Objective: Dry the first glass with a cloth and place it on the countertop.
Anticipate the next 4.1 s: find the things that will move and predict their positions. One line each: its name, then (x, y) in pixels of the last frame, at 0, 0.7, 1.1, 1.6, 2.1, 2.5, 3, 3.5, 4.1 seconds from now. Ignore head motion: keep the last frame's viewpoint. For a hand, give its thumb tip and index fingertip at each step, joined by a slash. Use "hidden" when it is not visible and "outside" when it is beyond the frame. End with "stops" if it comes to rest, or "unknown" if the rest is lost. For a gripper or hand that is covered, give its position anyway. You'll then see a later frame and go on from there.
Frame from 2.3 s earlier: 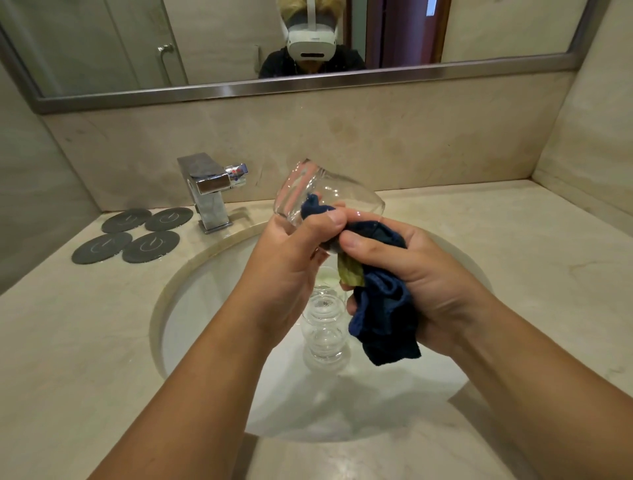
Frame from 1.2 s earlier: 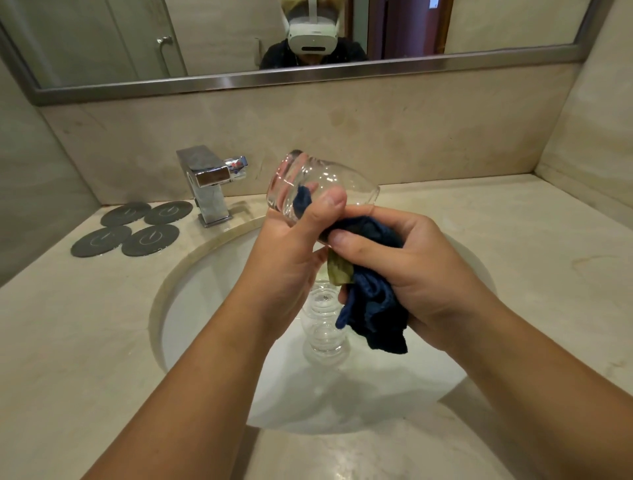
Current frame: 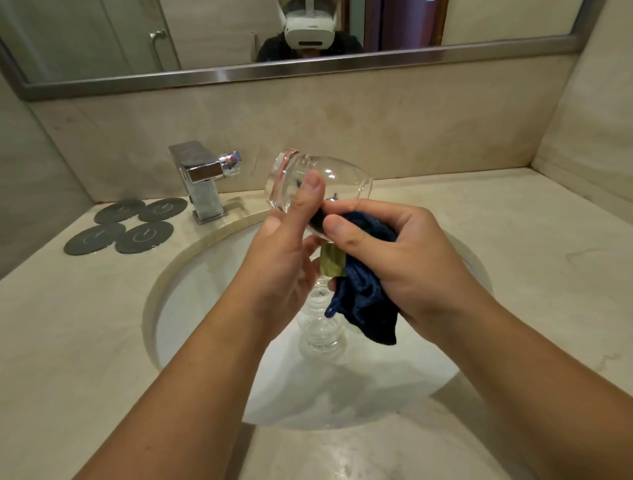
clear drinking glass: (320, 187) (330, 176) (328, 172) (321, 186) (321, 184) (325, 184) (335, 176) (333, 187) (338, 183)
dark blue cloth: (363, 279) (366, 270) (369, 270) (369, 277) (368, 274) (358, 278) (382, 275) (369, 280) (381, 273)
left hand: (326, 175)/(348, 195) (336, 177)/(339, 193) (332, 183)/(349, 184) (325, 190)/(352, 196) (321, 176)/(323, 186) (324, 171)/(325, 193) (313, 182)/(325, 174) (335, 193)/(332, 179) (338, 183)/(344, 183)
right hand: (327, 225)/(320, 213) (347, 207)/(332, 204) (351, 195)/(321, 204) (345, 200)/(312, 214) (342, 210)/(321, 210) (326, 271)/(316, 247) (350, 258)/(340, 249) (332, 255)/(329, 252) (343, 262)/(323, 243)

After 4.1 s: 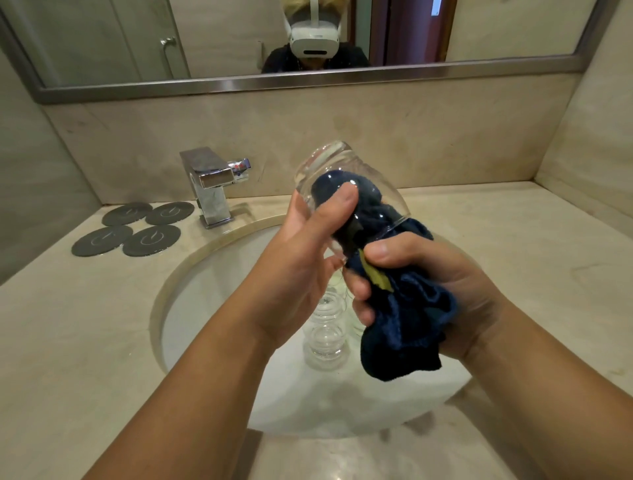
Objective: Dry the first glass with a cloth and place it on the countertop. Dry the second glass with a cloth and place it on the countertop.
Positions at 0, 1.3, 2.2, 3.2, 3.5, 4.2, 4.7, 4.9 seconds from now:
clear drinking glass: (350, 194) (324, 196) (298, 201) (108, 212) (78, 206) (108, 195) (118, 195) (118, 195)
dark blue cloth: (394, 283) (381, 283) (384, 261) (157, 235) (154, 242) (159, 244) stops
left hand: (353, 195)/(354, 194) (323, 194)/(324, 191) (334, 199)/(269, 171) (132, 221)/(80, 178) (94, 206)/(50, 173) (125, 196)/(87, 172) (137, 200)/(99, 175) (137, 201)/(94, 174)
right hand: (358, 272)/(335, 252) (354, 230)/(338, 228) (372, 223)/(364, 209) (140, 233)/(118, 212) (140, 241)/(118, 230) (144, 245)/(127, 233) stops

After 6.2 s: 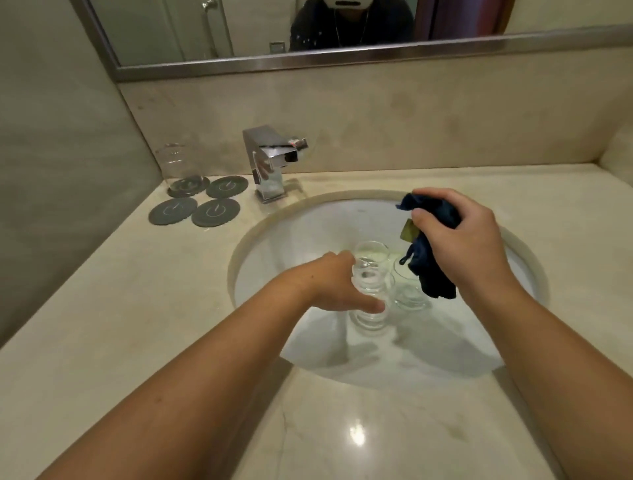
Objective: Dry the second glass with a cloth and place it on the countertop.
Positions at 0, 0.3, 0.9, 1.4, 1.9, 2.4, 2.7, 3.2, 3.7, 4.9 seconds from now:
clear drinking glass: (370, 298) (369, 305) (369, 297) (364, 254) (371, 248) (353, 239) (354, 248) (353, 237) (352, 234) (358, 224)
dark blue cloth: (426, 247) (416, 255) (419, 259) (419, 264) (413, 277) (425, 265) (422, 247) (402, 271) (400, 259) (404, 257)
left hand: (384, 302)/(356, 259) (396, 306)/(354, 271) (393, 300)/(367, 269) (369, 220)/(364, 243) (398, 252)/(359, 220) (369, 260)/(337, 224) (381, 261)/(351, 230) (382, 238)/(344, 204) (380, 246)/(357, 203) (384, 248)/(357, 165)
right hand: (418, 209)/(412, 193) (405, 216)/(400, 201) (410, 222)/(401, 209) (387, 221)/(392, 210) (394, 218)/(381, 238) (415, 223)/(411, 233) (420, 203)/(405, 201) (386, 224)/(373, 228) (401, 222)/(383, 212) (401, 212)/(377, 185)

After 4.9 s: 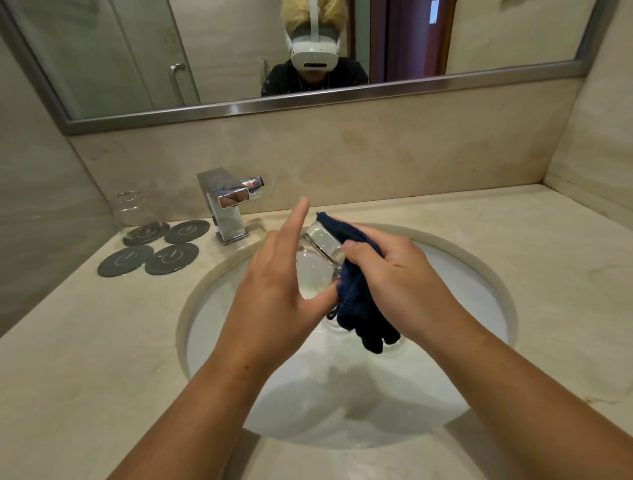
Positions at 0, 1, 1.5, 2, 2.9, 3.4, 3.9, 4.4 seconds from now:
clear drinking glass: (315, 258) (282, 243) (286, 243) (293, 244) (308, 242) (304, 239) (307, 242) (313, 232)
dark blue cloth: (358, 290) (317, 295) (329, 301) (333, 298) (348, 289) (339, 287) (336, 290) (345, 286)
left hand: (340, 281)/(301, 199) (304, 226)/(271, 212) (310, 230)/(272, 214) (301, 219)/(290, 228) (287, 228)/(292, 226) (303, 226)/(295, 225) (302, 225)/(295, 238) (297, 230)/(302, 225)
right hand: (351, 242)/(322, 217) (320, 244)/(301, 211) (328, 240)/(304, 218) (335, 233)/(311, 217) (353, 225)/(325, 229) (342, 227)/(326, 195) (340, 234)/(325, 203) (352, 224)/(335, 198)

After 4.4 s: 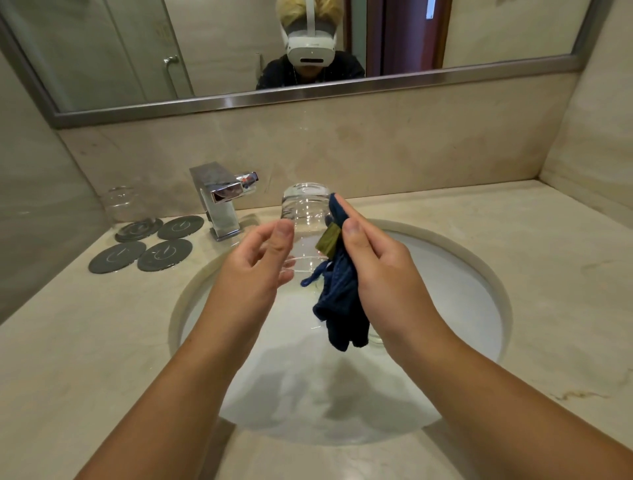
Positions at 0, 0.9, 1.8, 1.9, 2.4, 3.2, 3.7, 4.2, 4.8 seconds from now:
left hand: (291, 225)/(297, 220) (306, 223)/(292, 197) (301, 225)/(310, 226) (301, 220)/(311, 226) (303, 229)/(287, 216) (291, 220)/(280, 209) (289, 216)/(283, 207) (284, 220)/(292, 210) (297, 219)/(302, 215)

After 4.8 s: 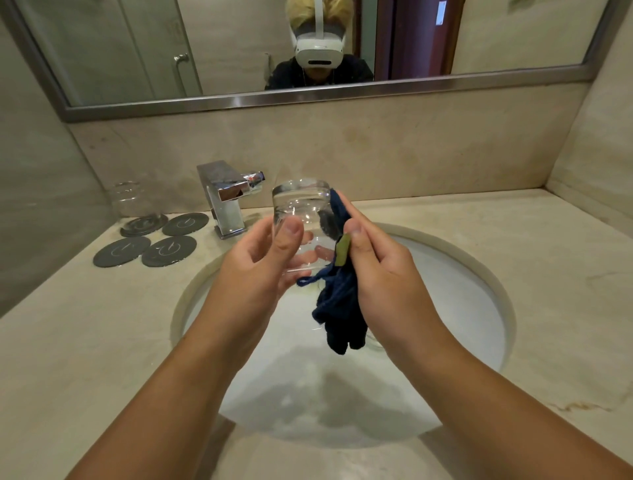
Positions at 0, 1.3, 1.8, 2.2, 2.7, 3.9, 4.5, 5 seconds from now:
clear drinking glass: (304, 225) (306, 227) (305, 234) (315, 231) (315, 227) (315, 230) (323, 236) (321, 237)
dark blue cloth: (340, 282) (347, 282) (342, 281) (351, 281) (352, 277) (352, 278) (357, 292) (357, 283)
left hand: (304, 220)/(308, 216) (307, 228)/(309, 220) (322, 237)/(299, 221) (305, 233)/(298, 223) (298, 223)/(309, 230) (294, 229)/(302, 227) (296, 229)/(297, 217) (306, 221)/(299, 222)
right hand: (349, 218)/(332, 184) (355, 219)/(330, 199) (347, 225)/(330, 192) (355, 219)/(338, 194) (364, 217)/(334, 202) (365, 217)/(335, 205) (360, 229)/(332, 226) (367, 217)/(334, 218)

